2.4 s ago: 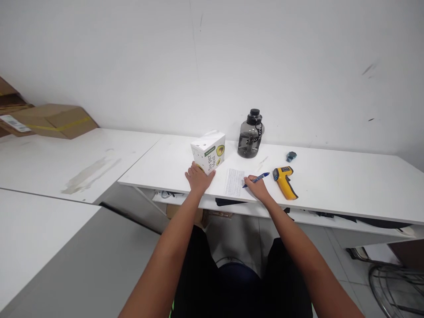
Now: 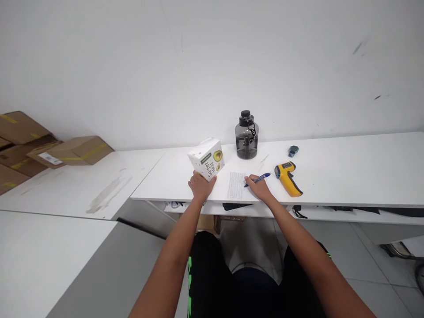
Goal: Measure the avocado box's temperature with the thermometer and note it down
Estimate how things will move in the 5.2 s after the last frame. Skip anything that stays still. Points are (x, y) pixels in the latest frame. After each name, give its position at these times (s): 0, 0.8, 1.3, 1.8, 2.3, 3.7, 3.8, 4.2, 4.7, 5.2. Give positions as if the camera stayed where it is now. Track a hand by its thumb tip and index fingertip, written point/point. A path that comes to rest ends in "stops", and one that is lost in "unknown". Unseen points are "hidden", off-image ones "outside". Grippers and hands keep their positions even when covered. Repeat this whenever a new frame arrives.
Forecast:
white avocado-print box: (207, 159) (207, 159) (207, 159) (208, 160) (200, 161) (218, 211) (219, 212) (221, 208) (213, 178) (208, 160)
blue pen: (257, 179) (237, 181) (236, 176) stops
yellow infrared thermometer: (288, 178) (288, 178) (288, 178) (288, 178) (286, 174) (258, 233) (260, 235) (265, 228) (285, 218) (285, 196)
left hand: (215, 176)/(194, 171) (212, 176)/(192, 170) (211, 176)/(193, 170) (213, 176)/(200, 174) (202, 175)/(190, 176) (205, 243)/(189, 217) (205, 243)/(190, 217) (208, 233)/(195, 214) unknown
right hand: (246, 177)/(249, 185) (249, 182)/(245, 174) (248, 177)/(246, 173) (246, 175)/(243, 169) (278, 180)/(288, 174) (265, 270)/(254, 247) (264, 271)/(257, 257) (265, 257)/(261, 246) (272, 225)/(273, 226) (279, 200)/(281, 192)

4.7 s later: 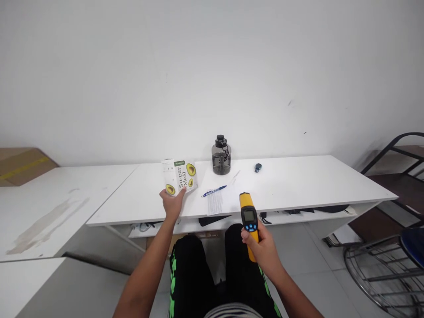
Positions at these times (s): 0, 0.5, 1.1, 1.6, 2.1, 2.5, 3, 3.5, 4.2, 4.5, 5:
white avocado-print box: (192, 195) (186, 178) stops
blue pen: (214, 191) (214, 191) (214, 191) (214, 191) (234, 193) stops
yellow infrared thermometer: (250, 222) (251, 206) (259, 190) (262, 195) stops
right hand: (241, 229)/(243, 231) (247, 210)/(249, 203) (258, 196)/(264, 189) (223, 189)/(218, 187) (223, 192)/(225, 193) (225, 193)/(226, 200) stops

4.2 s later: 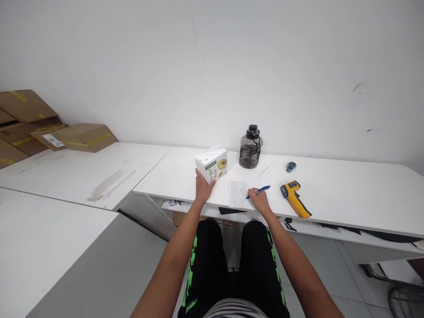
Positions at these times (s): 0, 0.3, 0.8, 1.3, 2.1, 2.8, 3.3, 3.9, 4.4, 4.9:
white avocado-print box: (211, 164) (212, 165) (212, 165) (212, 165) (212, 165) (211, 164) (212, 164) (210, 166) (206, 169) (211, 223)
blue pen: (258, 192) (258, 191) (259, 191) (262, 192) (245, 182) (246, 178) stops
yellow infrared thermometer: (294, 199) (294, 199) (294, 199) (294, 199) (294, 199) (294, 199) (291, 190) (285, 191) (289, 191) (253, 241)
left hand: (215, 180)/(195, 169) (215, 180)/(195, 169) (215, 180)/(195, 168) (215, 180)/(196, 169) (215, 180)/(196, 169) (213, 180)/(195, 169) (213, 180)/(200, 170) (210, 180)/(199, 171) (209, 178)/(201, 176) (199, 239)/(196, 219)
right hand: (250, 190)/(255, 198) (250, 190)/(254, 198) (251, 189)/(254, 197) (253, 185)/(249, 188) (254, 189)/(254, 181) (254, 185)/(251, 186) (282, 186)/(295, 180) (288, 183)/(285, 182) (284, 191)/(285, 200) (261, 267)/(249, 236)

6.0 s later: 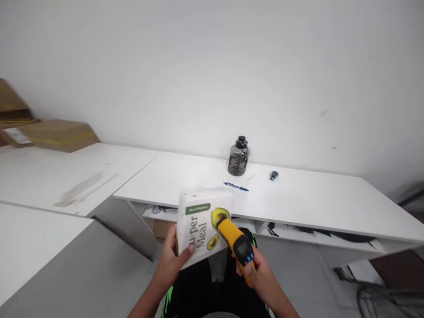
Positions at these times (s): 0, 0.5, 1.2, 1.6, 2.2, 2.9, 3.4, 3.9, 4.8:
white avocado-print box: (203, 225) (202, 176) stops
blue pen: (236, 186) (236, 186) (236, 186) (236, 186) (236, 186) (246, 202) stops
yellow infrared thermometer: (237, 245) (259, 227) (259, 226) (272, 201) stops
left hand: (194, 239)/(185, 223) (205, 191)/(192, 185) stops
right hand: (246, 263)/(234, 254) (249, 239)/(253, 227) (250, 234)/(256, 225) (268, 205)/(274, 201) (250, 191)/(252, 186) (237, 195)/(239, 195) (238, 196)/(239, 205) stops

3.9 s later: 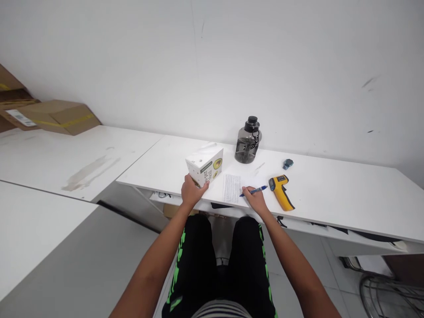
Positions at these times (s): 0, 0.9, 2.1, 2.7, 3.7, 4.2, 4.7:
blue pen: (253, 191) (253, 191) (253, 191) (260, 191) (245, 197) (241, 198) (239, 198)
right hand: (243, 187)/(247, 197) (243, 187)/(247, 198) (243, 187)/(247, 197) (253, 181)/(247, 187) (240, 190)/(238, 187) (236, 191)/(236, 187) (234, 192)/(233, 187)

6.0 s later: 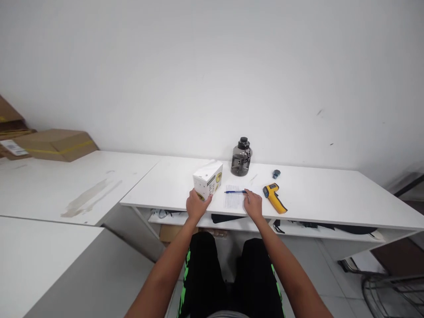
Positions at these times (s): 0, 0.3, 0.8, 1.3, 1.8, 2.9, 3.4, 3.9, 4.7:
white avocado-print box: (208, 179) (208, 179) (202, 181) (207, 199) (239, 219) (243, 223) (243, 225) (232, 208) (205, 171)
blue pen: (236, 192) (239, 189) (244, 187) stops
yellow infrared thermometer: (274, 197) (274, 197) (272, 191) (282, 212) (281, 235) (278, 240) (280, 243) (280, 236) (262, 224)
left hand: (210, 194)/(198, 190) (210, 194)/(198, 190) (206, 194)/(194, 191) (204, 207)/(200, 204) (232, 232)/(223, 218) (239, 240)/(228, 223) (239, 245)/(226, 225) (229, 222)/(215, 213) (209, 188)/(197, 183)
right hand: (247, 196)/(244, 189) (249, 194)/(247, 188) (268, 194)/(275, 191) (280, 206)/(272, 209) (286, 242)/(273, 231) (287, 254)/(276, 231) (289, 259)/(277, 233) (285, 249)/(277, 224) (262, 237)/(266, 216)

